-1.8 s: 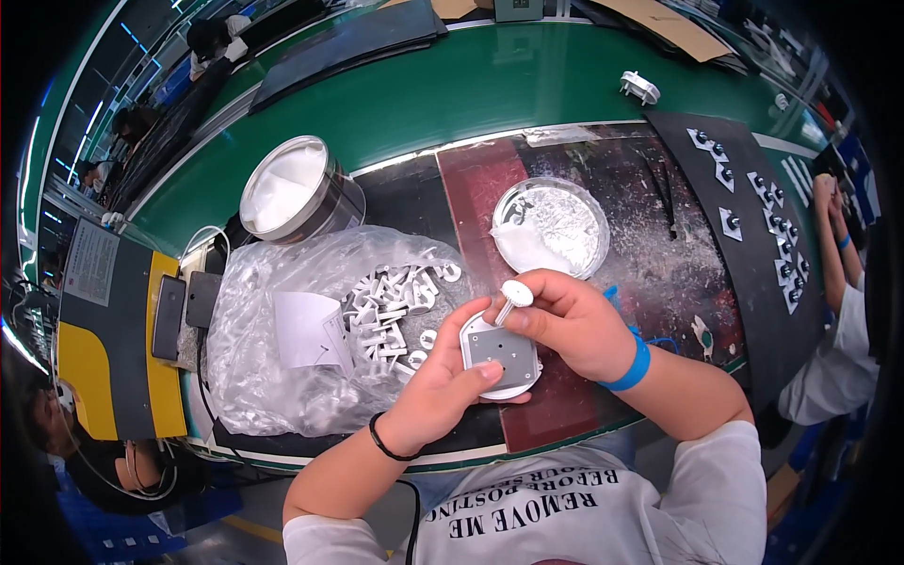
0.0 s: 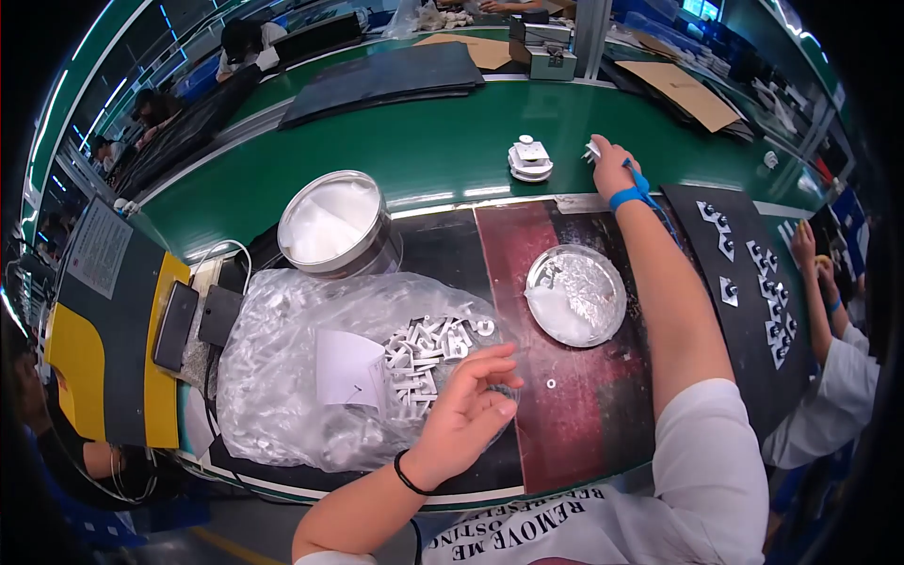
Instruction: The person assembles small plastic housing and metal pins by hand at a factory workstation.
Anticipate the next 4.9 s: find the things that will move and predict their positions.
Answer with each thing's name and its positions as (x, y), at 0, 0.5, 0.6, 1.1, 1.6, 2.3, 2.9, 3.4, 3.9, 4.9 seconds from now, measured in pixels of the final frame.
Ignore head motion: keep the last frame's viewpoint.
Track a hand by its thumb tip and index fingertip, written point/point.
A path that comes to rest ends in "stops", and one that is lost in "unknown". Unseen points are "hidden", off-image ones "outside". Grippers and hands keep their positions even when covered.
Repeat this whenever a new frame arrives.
white round plastic housing: (593, 151) (550, 415) (559, 422) (555, 423) (539, 410) (526, 412) (529, 412) (483, 393) (458, 379) (497, 372)
grey square plate with black lens: (729, 291) (729, 291) (729, 291) (723, 289) (696, 289) (529, 407) (527, 410) (474, 383) (447, 369) (478, 364)
left hand: (507, 407)/(510, 361) (538, 454)/(546, 394) (530, 451)/(537, 401) (527, 449)/(534, 405) (526, 436)/(527, 388) (534, 437)/(513, 381) (535, 449)/(527, 417) (498, 426)/(459, 379) (482, 401)/(429, 350) (484, 410)/(440, 358)
right hand: (594, 159)/(596, 138) (543, 394)/(515, 361) (548, 391)/(514, 367) (697, 306)/(720, 277) (699, 296)/(703, 277) (530, 388)/(516, 370) (528, 396)/(521, 351) (529, 379)/(506, 358) (486, 408)/(484, 394) (591, 313)/(586, 307)

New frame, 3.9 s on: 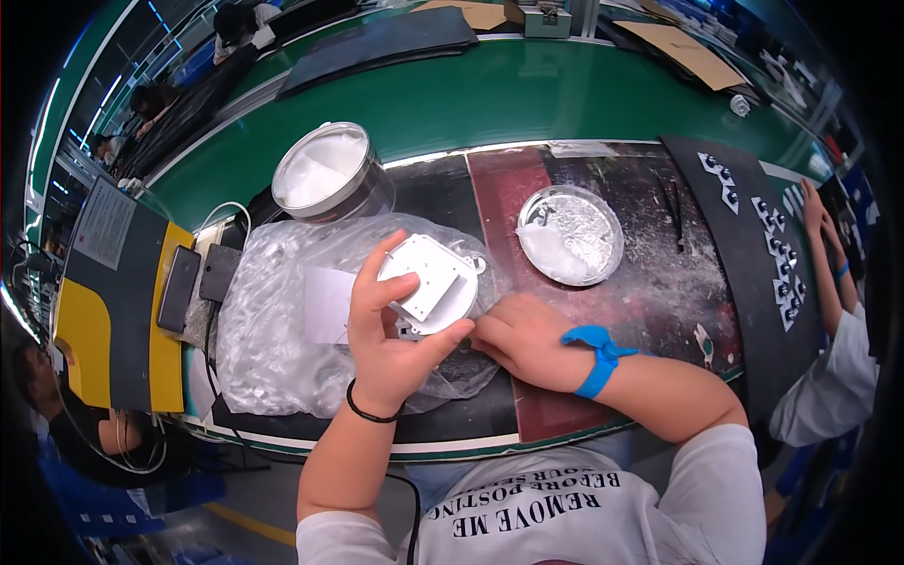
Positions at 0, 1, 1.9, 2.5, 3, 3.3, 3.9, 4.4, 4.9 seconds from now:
white round plastic housing: (429, 285) (461, 287) (529, 327) (533, 338) (518, 320) (517, 312) (549, 119) (527, 105) (527, 105)
grey square plate with black lens: (421, 280) (457, 279) (529, 324) (536, 337) (520, 315) (520, 316) (548, 109) (528, 92) (528, 92)
white flat-headed plastic pin: hidden (588, 240) (575, 254) (547, 268) (509, 278) (508, 288) (547, 96) (520, 81) (520, 81)
left hand: (472, 334)/(412, 275) (476, 346)/(426, 286) (518, 389)/(510, 331) (529, 393)/(524, 344) (518, 377)/(485, 315) (528, 383)/(475, 306) (469, 318)/(463, 281) (450, 318)/(450, 292) (412, 288)/(369, 250)
right hand: (482, 350)/(479, 335) (591, 254)/(586, 248) (552, 282)/(531, 268) (530, 295)/(510, 283) (538, 311)/(530, 263) (527, 336)/(514, 275) (551, 116)/(564, 115) (567, 285)/(557, 263) (591, 288)/(586, 279)

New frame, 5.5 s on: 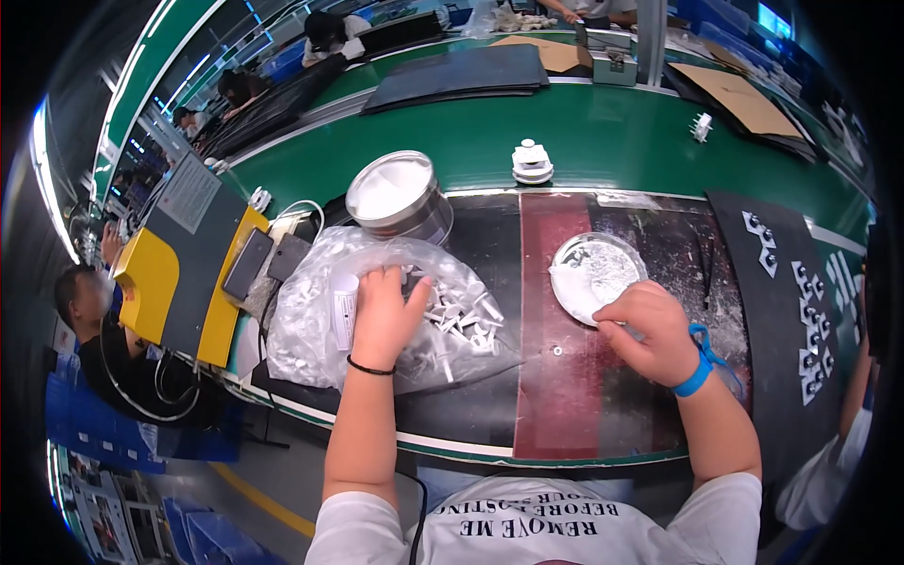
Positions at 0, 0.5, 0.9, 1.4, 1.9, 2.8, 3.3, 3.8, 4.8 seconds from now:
white round plastic housing: (701, 127) (701, 127) (701, 127) (701, 127) (701, 127) (602, 157) (603, 323) (575, 323) (568, 317)
grey square plate with black lens: (768, 261) (768, 261) (768, 261) (768, 261) (768, 261) (768, 261) (768, 261) (771, 260) (760, 222)
left hand: (425, 286)/(400, 268) (410, 294)/(384, 287) (486, 342)/(459, 290) (504, 412)/(513, 346) (497, 354)/(500, 307) (501, 368)/(510, 316) (571, 336)/(553, 264) (548, 339)/(528, 253) (542, 332)/(531, 253)
right hand: (606, 329)/(604, 322) (602, 335)/(599, 328) (604, 335)/(601, 328) (621, 320)/(618, 314) (647, 175)/(647, 157) (635, 153)/(631, 154) (582, 360)/(573, 305) (733, 247)/(759, 243) (785, 230)/(771, 213)

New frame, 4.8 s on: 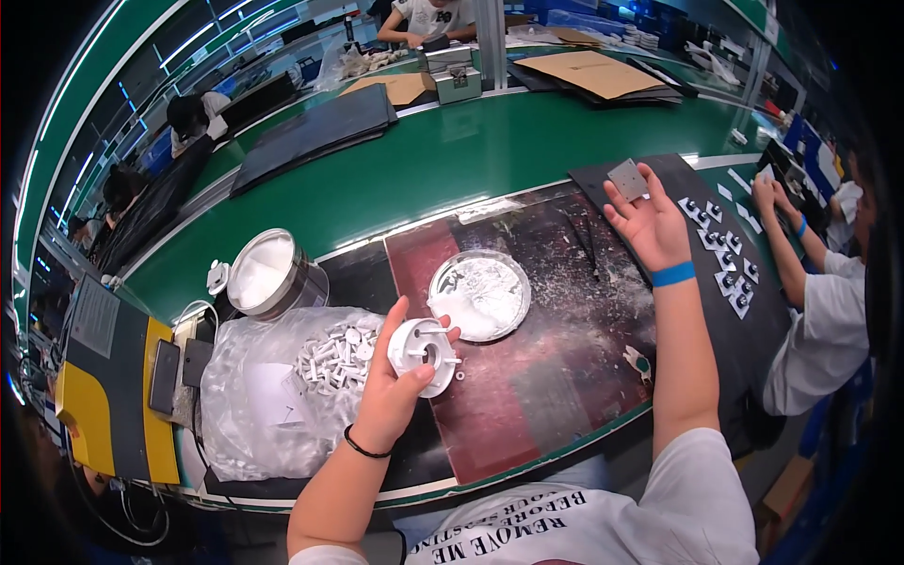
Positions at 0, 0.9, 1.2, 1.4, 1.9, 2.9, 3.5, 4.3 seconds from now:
white round plastic housing: (422, 356) (426, 356) (424, 358) (427, 361) (432, 366) (449, 360) (343, 334) (326, 330)
grey square plate with black lens: (627, 181) (503, 360) (504, 362) (504, 363) (525, 341) (470, 373) (365, 334) (355, 326)
left hand: (431, 366)/(402, 296) (434, 394)/(416, 306) (432, 395)/(418, 307) unknown
right hand: (657, 178)/(637, 168) (524, 403)/(508, 393) (525, 397)/(510, 391) (528, 394)/(510, 389) (545, 305)/(518, 317) (479, 364)/(481, 348) (472, 375)/(458, 347) (468, 352)/(461, 341)

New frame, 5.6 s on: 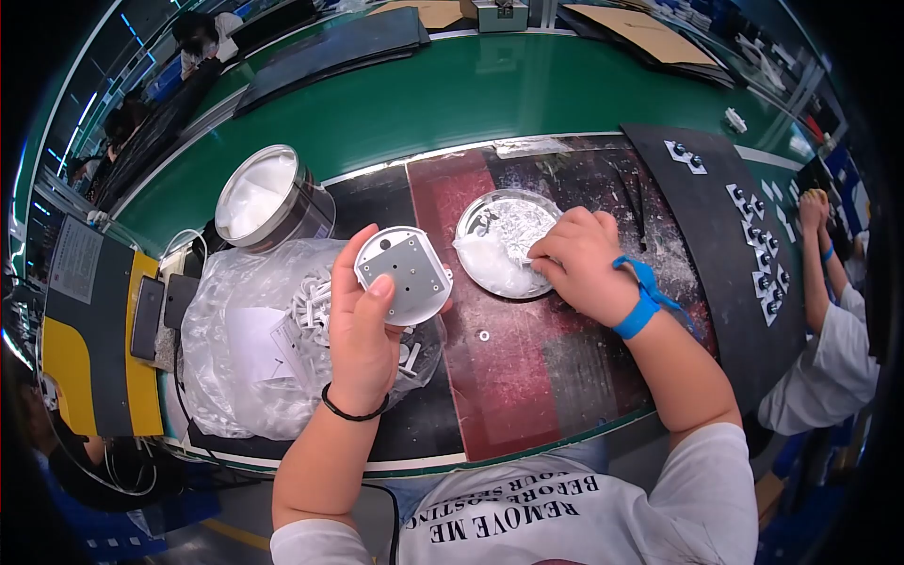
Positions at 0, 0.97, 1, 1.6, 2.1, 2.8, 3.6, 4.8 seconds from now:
white round plastic housing: hidden (485, 325) (490, 328) (486, 323) (482, 319) (476, 292) (466, 91) (422, 79)
white round plastic housing: (734, 120) (734, 120) (734, 120) (734, 120) (734, 120) (734, 120) (734, 120) (636, 76)
grey square plate with black lens: hidden (489, 329) (494, 332) (490, 324) (486, 317) (490, 295) (434, 71) (349, 88)
white flat-headed plastic pin: (524, 260) (530, 260) (529, 263) (526, 277) (481, 281) (485, 266) (435, 59) (348, 74)
right hand: (542, 264)/(540, 258) (533, 277)/(513, 261) (530, 281)/(511, 266) (523, 295)/(501, 277) (518, 295)/(505, 257) (511, 300)/(492, 244) (510, 97)/(524, 100) (621, 107)/(629, 103)

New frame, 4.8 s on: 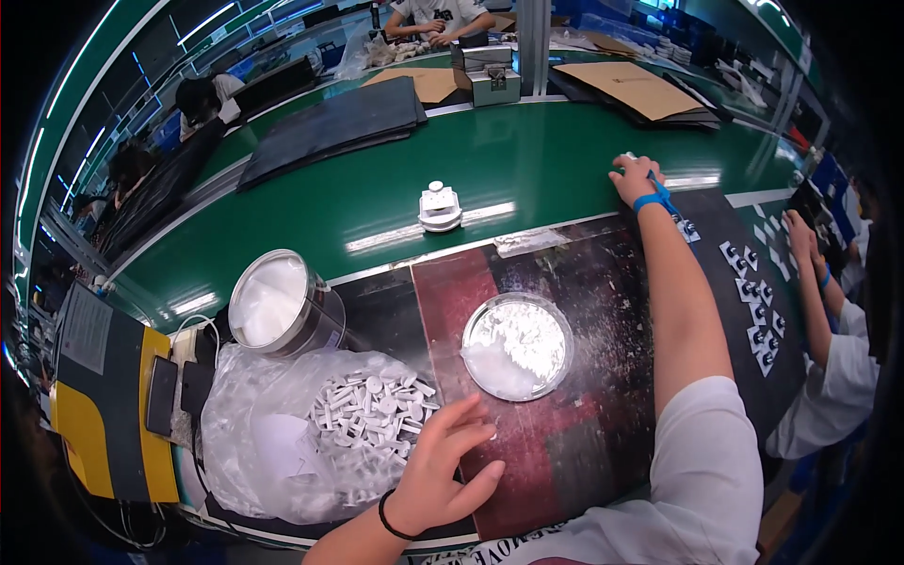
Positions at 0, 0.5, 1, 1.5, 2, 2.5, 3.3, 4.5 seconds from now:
white round plastic housing: (629, 161) (478, 439) (487, 453) (485, 443) (493, 450) (496, 455) (493, 447) (495, 445)
grey square plate with black lens: (688, 230) (688, 230) (684, 232) (684, 229) (679, 243) (668, 285) (502, 458) (499, 467)
left hand: (500, 464)/(490, 427) (510, 466)/(490, 416) (507, 467)/(493, 422) (505, 470)/(491, 419) (511, 476)/(499, 423) (518, 475)/(505, 421) (514, 466)/(507, 444) (502, 479)/(507, 457)
right hand: (612, 178)/(620, 171) (514, 416)/(482, 396) (656, 237)/(679, 217) (659, 229)/(679, 218) (703, 256)/(688, 242) (672, 286)/(668, 263) (520, 440)/(507, 401) (515, 452)/(490, 411)

